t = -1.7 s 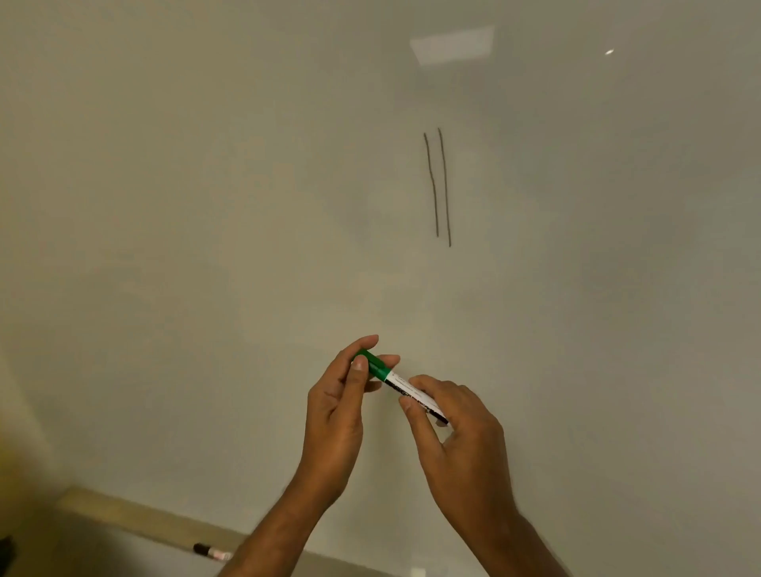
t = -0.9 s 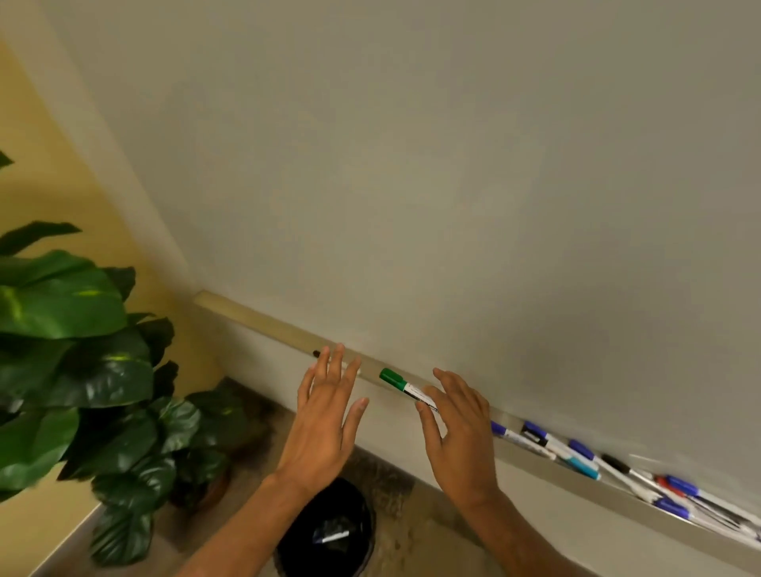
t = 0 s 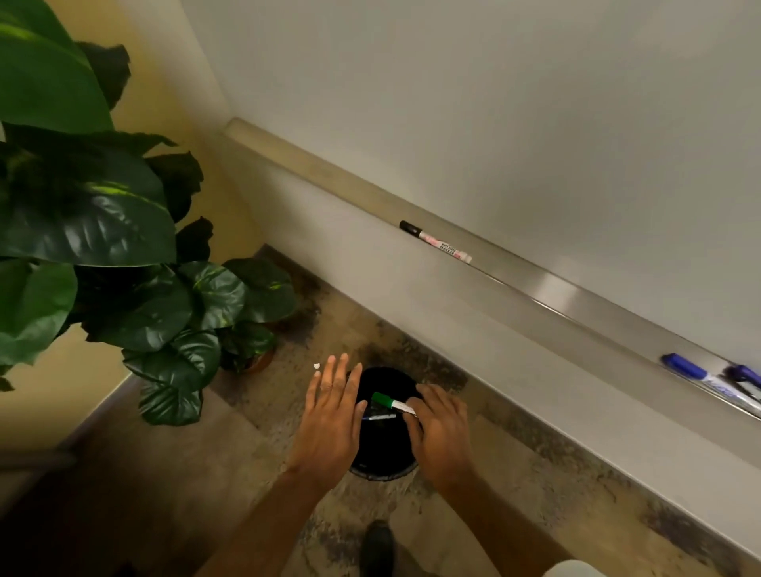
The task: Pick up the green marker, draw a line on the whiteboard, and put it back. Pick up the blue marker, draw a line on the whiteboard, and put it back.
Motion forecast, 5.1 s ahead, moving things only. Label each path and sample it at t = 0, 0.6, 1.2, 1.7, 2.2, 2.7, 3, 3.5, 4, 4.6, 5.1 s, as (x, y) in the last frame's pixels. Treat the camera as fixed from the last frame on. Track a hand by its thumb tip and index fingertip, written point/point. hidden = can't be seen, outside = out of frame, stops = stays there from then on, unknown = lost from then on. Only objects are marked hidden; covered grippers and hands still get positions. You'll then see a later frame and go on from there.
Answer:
blue marker with printed white barrel: (716, 383) (716, 383) (716, 383) (716, 383) (701, 381) (747, 340) outside outside hidden hidden hidden
blue marker cap: (685, 366) (685, 366) (685, 366) (685, 366) (676, 361) (735, 315) outside outside hidden hidden hidden
left hand: (361, 400)/(355, 366) (381, 383)/(373, 345) (588, 355)/(581, 306) (689, 359)/(662, 314) (697, 357)/(663, 314) (757, 317)/(725, 278) outside unknown
right hand: (410, 412)/(411, 406) (444, 391)/(453, 369) (673, 386)/(684, 357) (701, 397)/(716, 364) (676, 404)/(688, 367) (748, 334)/(754, 314) outside unknown

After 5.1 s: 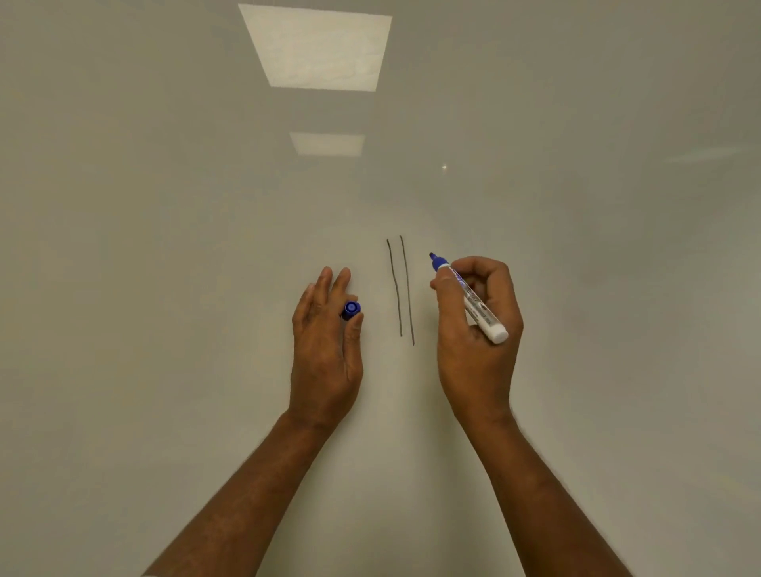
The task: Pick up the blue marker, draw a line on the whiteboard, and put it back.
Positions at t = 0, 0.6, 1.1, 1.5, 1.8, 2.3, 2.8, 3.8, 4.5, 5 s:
blue marker with printed white barrel: (470, 299) (454, 303) (466, 307) (465, 311) (485, 396) (461, 433) (435, 460) outside outside outside
blue marker cap: (351, 309) (354, 311) (354, 311) (354, 311) (352, 311) (330, 344) (384, 411) (260, 572) outside outside
left hand: (355, 311)/(339, 275) (356, 314)/(340, 277) (355, 313)/(338, 277) (355, 314)/(340, 279) (354, 315)/(341, 278) (330, 345)/(333, 328) (370, 402)/(382, 376) (236, 562)/(269, 543) outside outside
right hand: (445, 277)/(454, 273) (434, 288)/(438, 278) (446, 291)/(449, 280) (446, 298)/(450, 284) (460, 381)/(463, 372) (446, 419)/(433, 403) (435, 460)/(415, 427) outside outside outside

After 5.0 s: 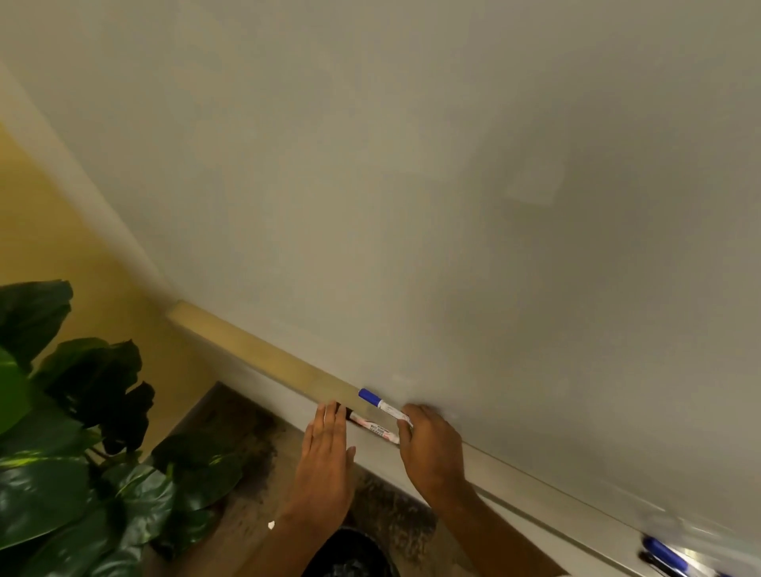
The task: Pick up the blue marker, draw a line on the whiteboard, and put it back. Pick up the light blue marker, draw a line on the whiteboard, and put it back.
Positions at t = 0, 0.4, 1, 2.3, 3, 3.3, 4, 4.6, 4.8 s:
blue marker with printed white barrel: (391, 410) (371, 409) (371, 413) (374, 418) stops
blue marker cap: (370, 396) (351, 399) (343, 400) (350, 405) stops
white marker cap with black clip: (654, 563) (654, 563) (654, 563) (654, 563) (639, 564) (636, 561) (686, 508) outside outside
left hand: (348, 450)/(336, 404) (356, 437)/(355, 409) (362, 459)/(367, 431) outside/(588, 503) outside/(615, 518) outside/(617, 520) (709, 518)/(720, 515) outside outside
right hand: (397, 415)/(399, 407) (377, 419)/(380, 408) (374, 462)/(380, 429) outside outside/(659, 576) outside/(653, 573) (712, 543)/(719, 520) outside outside

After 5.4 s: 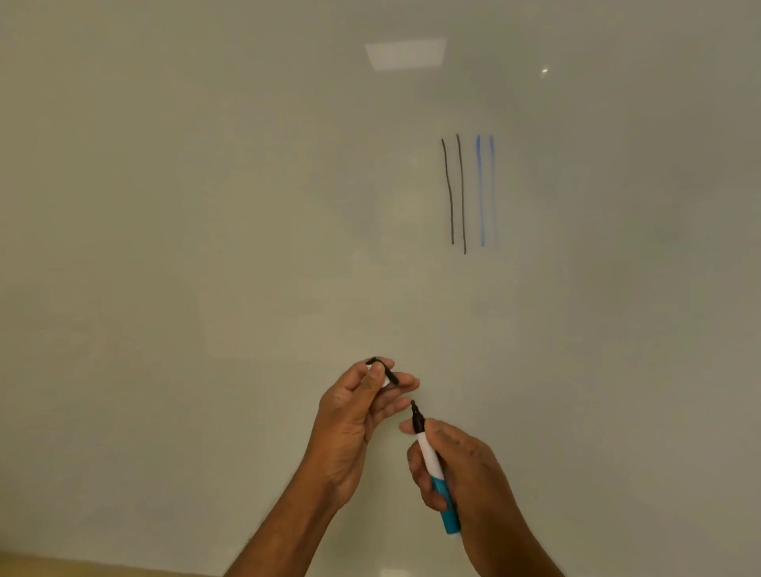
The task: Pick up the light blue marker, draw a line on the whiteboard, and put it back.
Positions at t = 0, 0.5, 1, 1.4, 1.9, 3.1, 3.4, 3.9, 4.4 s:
light blue and white marker with black tip: (435, 469) (483, 302) (463, 212) (448, 186) (456, 273) (457, 284) (450, 301) (448, 321) (472, 359)
white marker cap with black clip: (380, 371) (351, 252) (372, 206) (383, 202) (381, 202) (381, 208) (361, 231) (387, 265) (419, 305)
left hand: (378, 367)/(393, 366) (361, 257)/(358, 224) (374, 209)/(376, 193) (380, 207)/(379, 184) (381, 207)/(378, 185) (380, 213)/(377, 188) (369, 231)/(373, 207) (378, 261)/(399, 238) (411, 303)/(428, 290)
right hand: (415, 423)/(401, 446) (464, 294)/(450, 268) (444, 184)/(441, 186) (424, 177)/(441, 156) (428, 254)/(462, 250) (441, 305)/(436, 274) (426, 307)/(425, 280) (449, 312)/(421, 281) (465, 338)/(451, 328)

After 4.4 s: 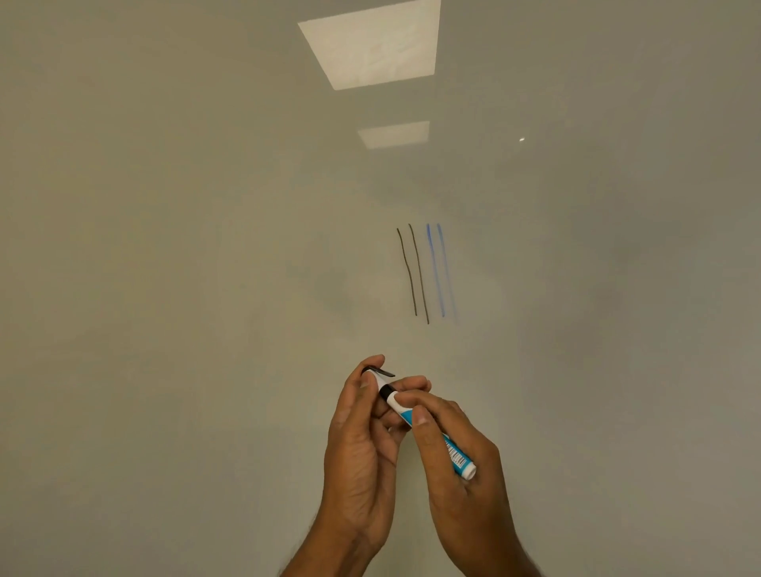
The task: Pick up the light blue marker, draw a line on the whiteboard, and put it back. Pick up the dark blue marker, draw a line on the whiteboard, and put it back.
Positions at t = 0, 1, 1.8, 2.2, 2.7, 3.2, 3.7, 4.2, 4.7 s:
light blue and white marker with black tip: (424, 428) outside outside outside outside hidden hidden hidden hidden
white marker cap with black clip: (378, 377) outside outside outside outside hidden hidden hidden hidden
left hand: (368, 377)/(386, 362) outside/(210, 565) outside outside outside outside outside outside outside
right hand: (413, 410)/(403, 400) outside outside outside outside outside outside outside outside

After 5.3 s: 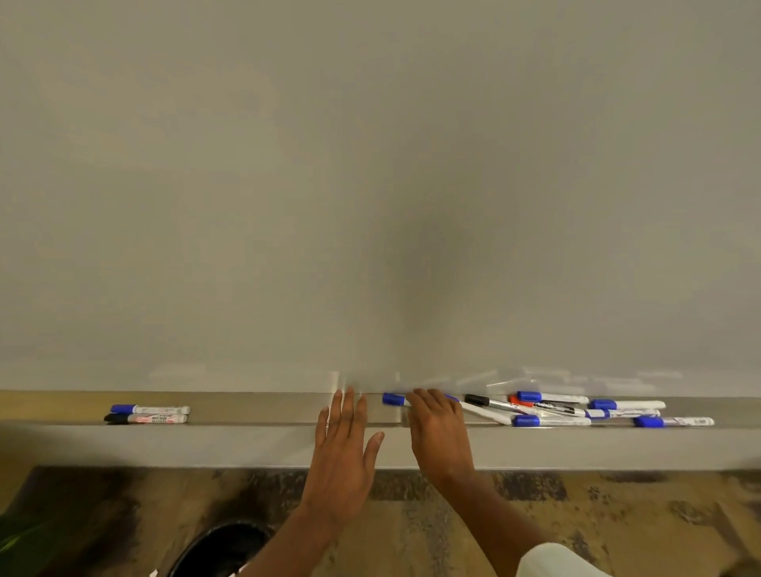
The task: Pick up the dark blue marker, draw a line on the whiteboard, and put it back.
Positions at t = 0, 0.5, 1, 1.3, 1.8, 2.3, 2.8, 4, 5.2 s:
dark blue marker with white barrel: (420, 403) (409, 406) (371, 367) (386, 350) (433, 256) (460, 179) (467, 173) hidden outside
dark blue marker cap: (394, 399) (386, 399) (353, 338) (360, 286) (386, 150) (420, 34) outside outside outside
left hand: (378, 430)/(363, 394) (362, 418)/(357, 391) (344, 341)/(355, 324) (355, 268)/(388, 276) (397, 105)/(441, 149) outside/(484, 33) outside unknown
right hand: (410, 425)/(407, 404) (400, 421)/(393, 397) (367, 364)/(361, 342) (385, 301)/(351, 320) (429, 120)/(388, 249) outside/(403, 138) outside/(414, 143) unknown

